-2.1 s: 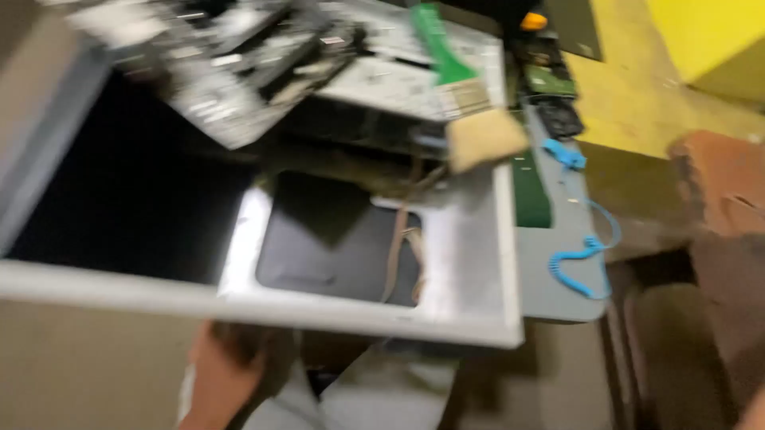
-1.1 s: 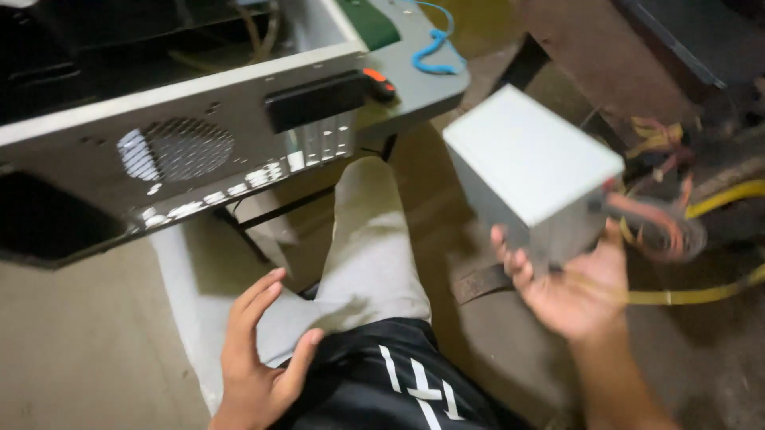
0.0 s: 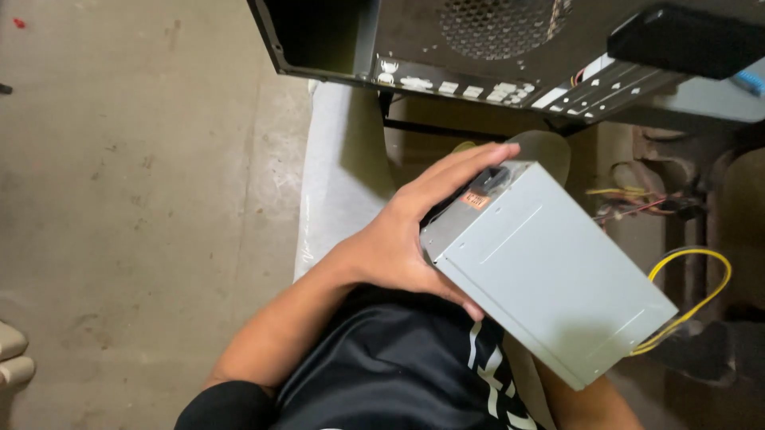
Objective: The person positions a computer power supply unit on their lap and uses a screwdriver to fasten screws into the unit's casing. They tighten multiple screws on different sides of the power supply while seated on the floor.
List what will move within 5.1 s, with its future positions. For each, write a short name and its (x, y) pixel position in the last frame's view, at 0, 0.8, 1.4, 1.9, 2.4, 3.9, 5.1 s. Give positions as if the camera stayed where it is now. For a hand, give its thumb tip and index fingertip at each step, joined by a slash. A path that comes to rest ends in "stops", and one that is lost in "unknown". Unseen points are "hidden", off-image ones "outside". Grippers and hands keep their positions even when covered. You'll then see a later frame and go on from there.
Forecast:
grey power supply unit with cables: (547, 272) (496, 230) (431, 201) (367, 190) (355, 176) (527, 256) (528, 251)
orange and black screwdriver: hidden hidden hidden hidden hidden (717, 275) (650, 232)
small metal screw: hidden (443, 160) (369, 132) (314, 137) hidden hidden (510, 208)
left hand: (475, 323)/(500, 151) (421, 192)/(420, 142) (391, 183)/(381, 144) (328, 177)/(336, 161) (324, 172)/(320, 166) (517, 258)/(478, 219) (513, 253)/(513, 204)
right hand: (550, 241)/(511, 218) (564, 277)/(527, 259) (460, 271)/(494, 183) (503, 249)/(494, 225) (736, 139)/(744, 111) outside/(761, 267) (756, 285)/(711, 244)

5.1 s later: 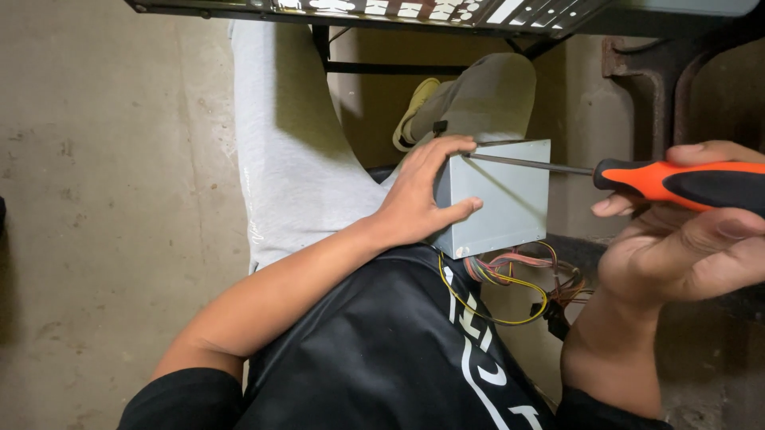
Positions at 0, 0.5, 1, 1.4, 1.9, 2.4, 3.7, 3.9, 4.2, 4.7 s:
orange and black screwdriver: (633, 178) (618, 171) (610, 165) (612, 154) (620, 139) (621, 149) (614, 157) (619, 142) (615, 146) (626, 146)
right hand: (756, 223)/(695, 170) (699, 215)/(677, 162) (720, 230)/(699, 136) (676, 181)/(645, 218) (741, 161)/(689, 159) (699, 160)/(723, 160) (734, 195)/(707, 128) (752, 197)/(669, 150) (759, 221)/(673, 159) (671, 182)/(696, 205)

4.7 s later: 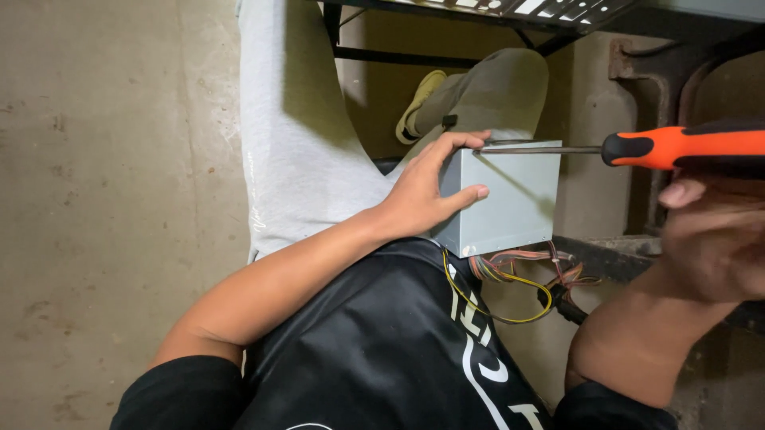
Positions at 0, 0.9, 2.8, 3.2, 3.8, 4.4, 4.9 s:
orange and black screwdriver: (643, 149) (651, 170) hidden (648, 173) (666, 179) (655, 176) (637, 199)
left hand: (485, 191)/(480, 148) (482, 192)/(464, 139) (482, 193)/(446, 136) (483, 193)/(448, 138) (483, 194)/(448, 137) (483, 193)/(448, 138) (482, 194)/(459, 144)
right hand: (688, 188)/(709, 212) outside/(740, 197) unknown

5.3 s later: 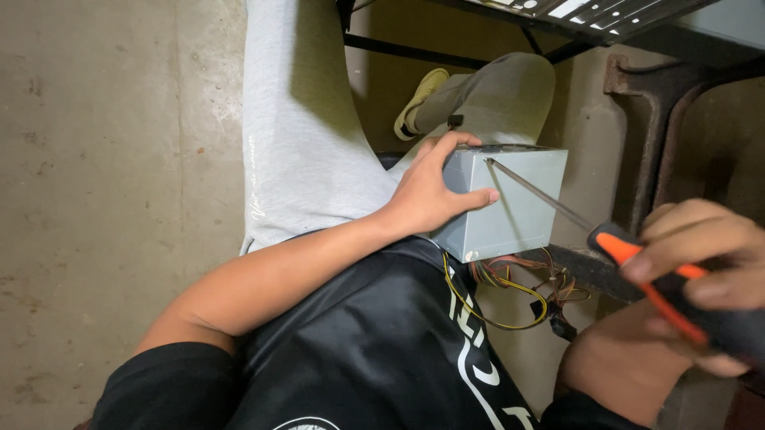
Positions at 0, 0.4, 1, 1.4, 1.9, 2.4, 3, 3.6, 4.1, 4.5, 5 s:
orange and black screwdriver: (622, 248) (581, 267) (654, 185) (656, 181) (661, 175) (666, 179) (670, 176) (670, 172) (677, 162) (680, 171) (718, 182)
left hand: (494, 197)/(479, 146) (489, 195)/(481, 150) (488, 195)/(487, 157) (487, 196)/(483, 156) (486, 197)/(484, 156) (487, 196)/(484, 156) (488, 196)/(485, 156) (488, 193)/(485, 153) (489, 195)/(486, 154) (489, 194)/(486, 153) (478, 156)/(479, 151)
right hand: (656, 329)/(694, 294) (647, 330)/(626, 325) (742, 228)/(718, 164) (759, 243)/(708, 214) outside/(731, 209) outside/(742, 222) outside/(732, 211) outside/(730, 212) (758, 181)/(745, 155) outside/(754, 163) outside

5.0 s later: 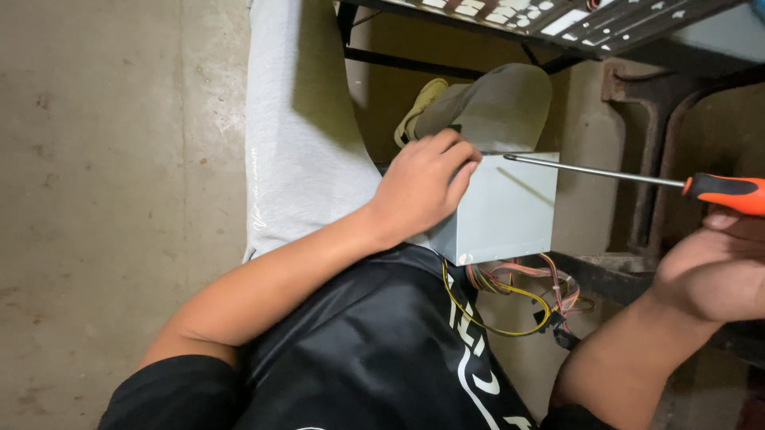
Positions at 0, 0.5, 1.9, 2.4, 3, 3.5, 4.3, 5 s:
grey power supply unit with cables: (496, 208) (502, 206) (508, 212) (517, 212) (511, 210) (508, 202) (492, 211) (487, 218)
orange and black screwdriver: (710, 190) (712, 261) (520, 167) outside hidden hidden (734, 175) (736, 176)
left hand: (474, 166)/(475, 161) (472, 156)/(462, 161) (487, 170)/(497, 152) (484, 167)/(484, 167) (473, 167)/(480, 165) (483, 191)/(495, 169) (542, 167)/(531, 159) (539, 179)/(539, 163)
right hand: outside outside/(757, 251) (495, 180)/(500, 159) (714, 14)/(730, 5) unknown

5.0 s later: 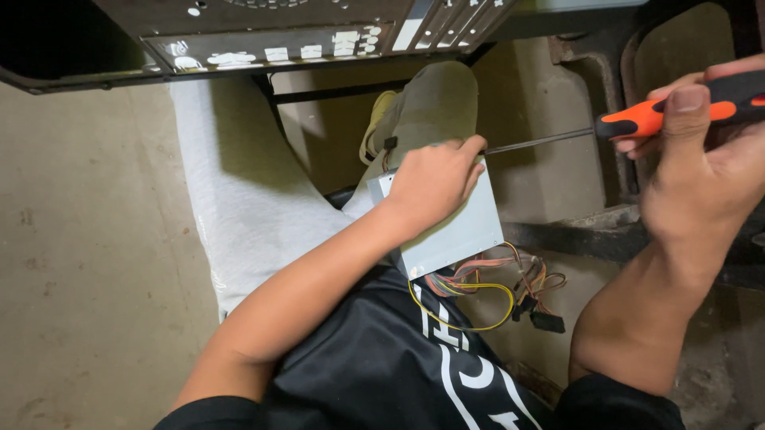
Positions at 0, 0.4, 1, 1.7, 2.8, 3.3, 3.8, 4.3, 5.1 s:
orange and black screwdriver: (631, 122) (620, 122) (577, 122) (585, 121) (597, 107) (597, 97) stops
left hand: (478, 167)/(474, 152) (469, 167)/(463, 151) (470, 166)/(466, 150) (470, 168)/(465, 143) (469, 168)/(470, 147) (470, 168)/(471, 147) (470, 168)/(469, 149) (469, 168)/(472, 146) (473, 171)/(483, 109)
right hand: (696, 81)/(708, 78) (691, 84)/(696, 84) (622, 127)/(703, 47) (663, 132)/(687, 80) (716, 92)/(702, 50) (719, 81)/(733, 30) (725, 86)/(737, 34) (716, 81)/(697, 48) (703, 81)/(674, 46)

